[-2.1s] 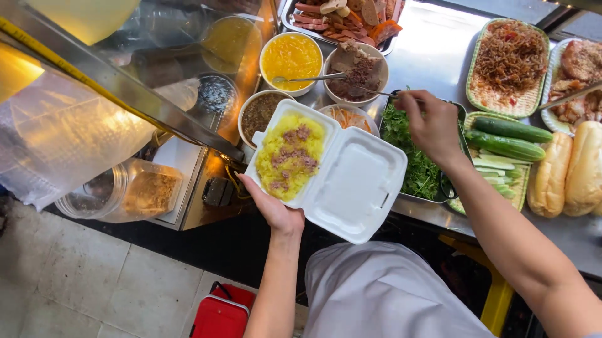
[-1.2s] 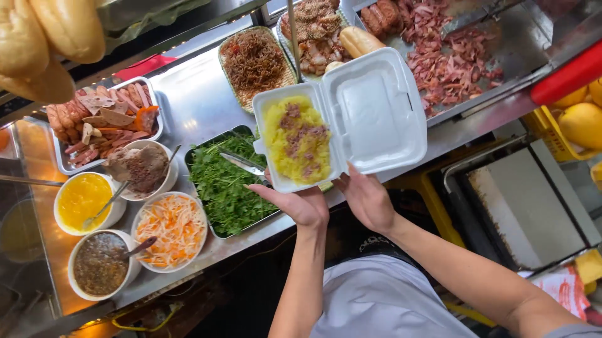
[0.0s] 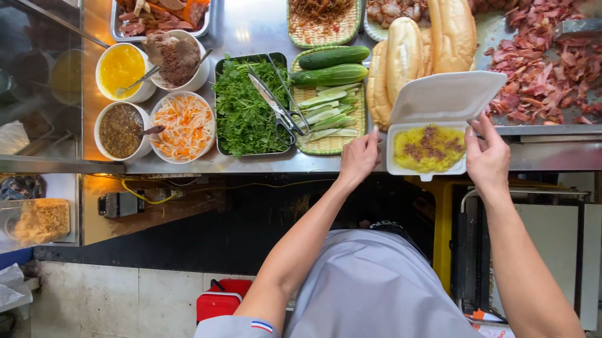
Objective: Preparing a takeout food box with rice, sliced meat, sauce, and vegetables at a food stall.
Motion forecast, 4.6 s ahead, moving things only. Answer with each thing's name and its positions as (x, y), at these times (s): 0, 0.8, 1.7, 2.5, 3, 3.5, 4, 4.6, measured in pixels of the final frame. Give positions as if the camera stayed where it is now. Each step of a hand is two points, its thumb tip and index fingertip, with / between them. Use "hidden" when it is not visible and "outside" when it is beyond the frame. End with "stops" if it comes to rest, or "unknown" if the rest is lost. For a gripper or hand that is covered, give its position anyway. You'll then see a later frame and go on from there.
white foam takeout box: (433, 131) (425, 125) (425, 125) (425, 125) (425, 125) (425, 125) (425, 125) (421, 122)
black-handled scissors: (280, 111) (267, 115) (377, 152) (422, 204) (452, 187) (446, 185) (439, 191) (494, 149)
metal tongs: (286, 92) (304, 61) (346, 54) stops
pale cucumber strip: hidden hidden hidden (345, 124) (425, 144) (416, 148) (427, 147) (421, 150)
left hand: (376, 130)/(377, 144) (260, 136)/(264, 142) (293, 127)/(288, 120) (334, 136)/(332, 135) (414, 150)/(408, 155) (404, 155)/(397, 158) (413, 153)/(394, 152) (390, 135)/(387, 138)
right hand: (468, 131)/(481, 114) (303, 96)/(315, 77) (363, 181)/(369, 154) (427, 217)/(409, 208) (453, 195)/(430, 196) (443, 192)/(422, 197) (432, 197)/(415, 202) (462, 157)/(474, 149)

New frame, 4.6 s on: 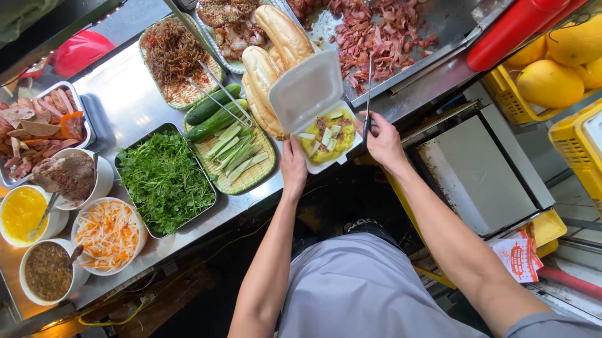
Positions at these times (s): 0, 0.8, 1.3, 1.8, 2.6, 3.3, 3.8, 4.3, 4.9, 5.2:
white foam takeout box: (317, 115) (276, 138) (287, 120) (309, 117) (306, 124) (319, 112) (344, 82) (282, 130) (63, 331) outside
black-handled scissors: (368, 108) (348, 127) (364, 122) stops
metal tongs: (222, 97) (222, 97) (222, 97) (222, 97) (222, 97) (222, 97) (222, 97) (217, 100) (212, 103) (156, 154)
red squeeze sauce bottle: (508, 33) (508, 33) (510, 24) (424, 105) (468, 108) (513, 96) (512, 46) hidden hidden hidden
pale cucumber strip: (327, 137) (289, 164) (305, 148) (310, 152) (314, 155) (323, 146) hidden hidden hidden hidden
left hand: (293, 138)/(297, 142) (240, 164)/(264, 142) (254, 146)/(279, 124) (273, 145)/(304, 128) (263, 152)/(296, 134) (274, 138)/(306, 123) (308, 104)/(340, 85) (250, 181)/(279, 144) outside outside
right hand: (359, 126)/(365, 114) (371, 130)/(354, 117) (537, 21)/(487, 28) (369, 141)/(395, 99) (387, 143)/(420, 108) (464, 110)/(495, 86) (550, 38)/(517, 35) (462, 38)/(450, 47) (232, 117)/(239, 88) (185, 157)/(196, 139)

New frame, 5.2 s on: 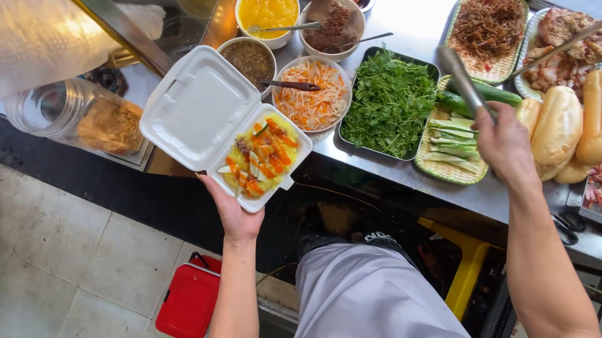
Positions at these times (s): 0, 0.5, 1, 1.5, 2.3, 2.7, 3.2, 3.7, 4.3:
white foam takeout box: (233, 139) (238, 133) (250, 121) (252, 113) (252, 116) (261, 100) (264, 98) (241, 119) (258, 101)
metal tongs: (468, 86) (365, 89) (357, 84) (366, 89) (365, 89) (376, 100) (362, 123) (365, 95) (382, 91)
first bunch of shredded pickled carrot and radish: hidden hidden hidden hidden (316, 74) (284, 76) (283, 115) (266, 137) (283, 123)
left hand: (199, 177)/(220, 143) (206, 177)/(228, 144) (218, 159)/(240, 127) (222, 149)/(245, 122) (220, 152)/(244, 124) (232, 136)/(255, 109) (232, 137)/(261, 108) (211, 156)/(235, 127) (225, 138)/(252, 111)
right hand: (480, 112)/(490, 106) (381, 100)/(377, 86) (372, 94)/(369, 81) (385, 106)/(383, 87) (381, 108)/(381, 93) (395, 126)/(392, 92) (382, 153)/(378, 122) (382, 118)/(384, 99) (398, 121)/(404, 84)

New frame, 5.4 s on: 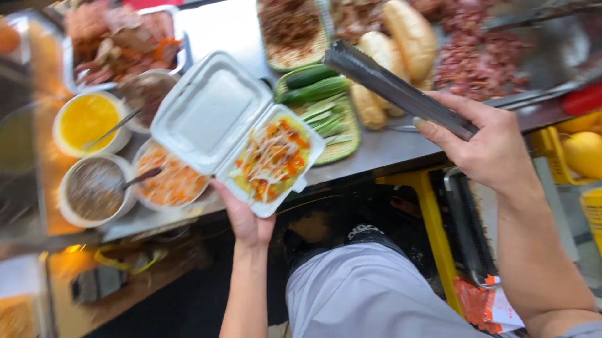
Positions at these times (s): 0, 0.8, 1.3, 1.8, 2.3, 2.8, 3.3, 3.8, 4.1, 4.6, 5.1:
white foam takeout box: (243, 139) (406, 60) (401, 52) (399, 55) (401, 56) (406, 43) (426, 20) (425, 32) (427, 33) (420, 40) (398, 49)
metal tongs: (403, 92) (510, 64) (474, 46) (471, 46) (465, 40) (482, 36) (521, 36) (548, 24) (527, 52) (526, 55) (494, 28)
first bunch of shredded pickled carrot and radish: (271, 158) (422, 87) (417, 77) (414, 79) (419, 79) (421, 63) (430, 49) hidden hidden hidden hidden
second bunch of shredded pickled carrot and radish: (277, 146) (427, 77) (423, 69) (420, 71) (425, 70) (427, 55) hidden hidden hidden hidden hidden
bunch of pink shaved meat: hidden hidden hidden hidden (450, 22) (463, 14) (464, 20) (440, 52) (455, 48) (443, 53) (409, 67)
left hand: (213, 182)/(239, 147) (390, 89)/(394, 75) (384, 78)/(389, 65) (381, 81)/(387, 69) (384, 82)/(388, 69) (384, 67)/(392, 55) (394, 43)/(405, 31) (389, 58)/(407, 43) (392, 57)/(412, 44) (387, 64)/(404, 50) (371, 73)/(385, 59)
right hand: (423, 130)/(429, 99) (517, 82)/(520, 65) (475, 68)/(484, 50) (477, 65)/(487, 45) (465, 59)/(479, 38) (491, 50)/(488, 40) (550, 48)/(533, 26) (567, 49)/(567, 14) (548, 72)/(548, 40) (551, 78)/(551, 45) (501, 43)/(506, 29)

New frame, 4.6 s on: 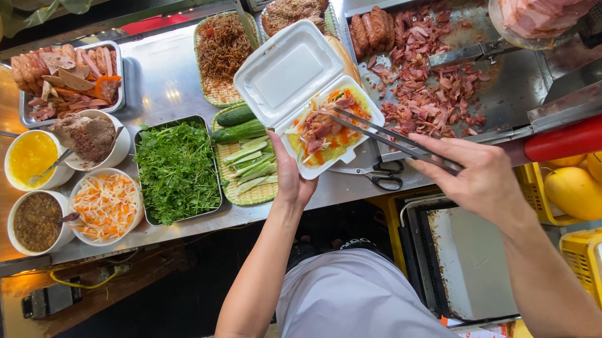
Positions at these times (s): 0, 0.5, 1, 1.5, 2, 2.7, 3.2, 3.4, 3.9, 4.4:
white foam takeout box: (310, 103) (290, 111) (267, 117) (261, 123) (215, 134) (225, 122) (226, 133) (233, 130) (230, 127) (229, 121)
metal tongs: (395, 139) (410, 80) (419, 74) (344, 135) (303, 66) (284, 108) (312, 60) (321, 53) (319, 56) (316, 58)
bunch of pink shaved meat: (320, 126) (303, 129) (283, 134) (276, 144) (235, 148) (245, 139) (244, 145) (251, 142) (250, 141) (249, 134)
roast pork slice: hidden hidden hidden hidden (277, 70) (222, 133) (234, 141) (240, 138) (237, 137) (237, 130)
left hand: (268, 132)/(299, 110) (253, 141)/(282, 118) (234, 147)/(262, 123) (226, 153)/(257, 130) (179, 165)/(212, 138) (189, 151)/(223, 127) (193, 158)/(223, 132) (198, 156)/(226, 132) (196, 155)/(224, 130) (195, 150)/(225, 126)
right hand: (418, 166)/(418, 132) (416, 98)/(426, 81) (431, 93)/(434, 74) (365, 154)/(359, 124) (317, 77)/(315, 59) (306, 123)/(307, 104) (325, 72)/(327, 57) (336, 66)/(333, 50) (331, 69)/(327, 59) (329, 72)/(331, 65)

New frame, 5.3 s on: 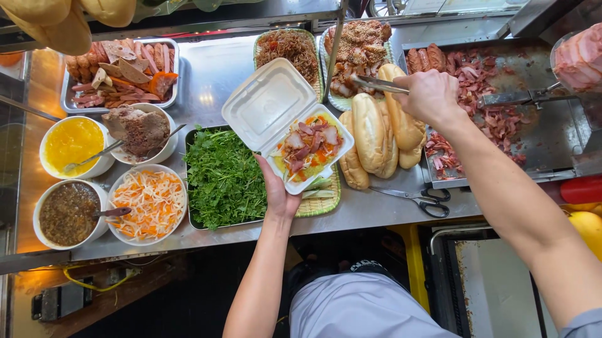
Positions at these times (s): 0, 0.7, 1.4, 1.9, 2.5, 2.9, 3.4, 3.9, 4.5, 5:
white foam takeout box: (290, 130) (281, 121) (239, 207) (178, 299) (238, 270) (260, 306) (321, 259) (381, 247) (395, 225) (398, 214)
metal tongs: (381, 84) (365, 162) (327, 190) (303, 164) stops
bunch of pink shaved meat: (309, 146) (297, 131) (261, 230) (206, 309) (243, 304) (266, 306) hidden hidden hidden hidden
roast pork slice: (295, 141) (284, 131) (244, 228) (185, 321) (227, 295) (244, 295) hidden hidden hidden hidden
bunch of roast pork slices: (354, 80) (296, 143) (273, 229) (219, 316) (244, 322) (259, 322) hidden hidden hidden hidden
left hand: (256, 155)/(282, 134) (243, 148)/(272, 125) (204, 263)/(230, 214) outside/(175, 304) (181, 291)/(231, 274) (202, 275)/(241, 285) (282, 250)/(313, 228) (368, 243)/(380, 231) (398, 232)/(393, 220) (401, 224)/(388, 230)
right hand: (393, 99)/(397, 82) (384, 184)/(377, 153) (364, 217)/(350, 184) (314, 188)/(319, 169) (288, 211)/(265, 207) (293, 214)/(264, 250) (338, 266)/(323, 231) (382, 267)/(393, 228) (415, 218)/(425, 196) (422, 221)/(444, 195)

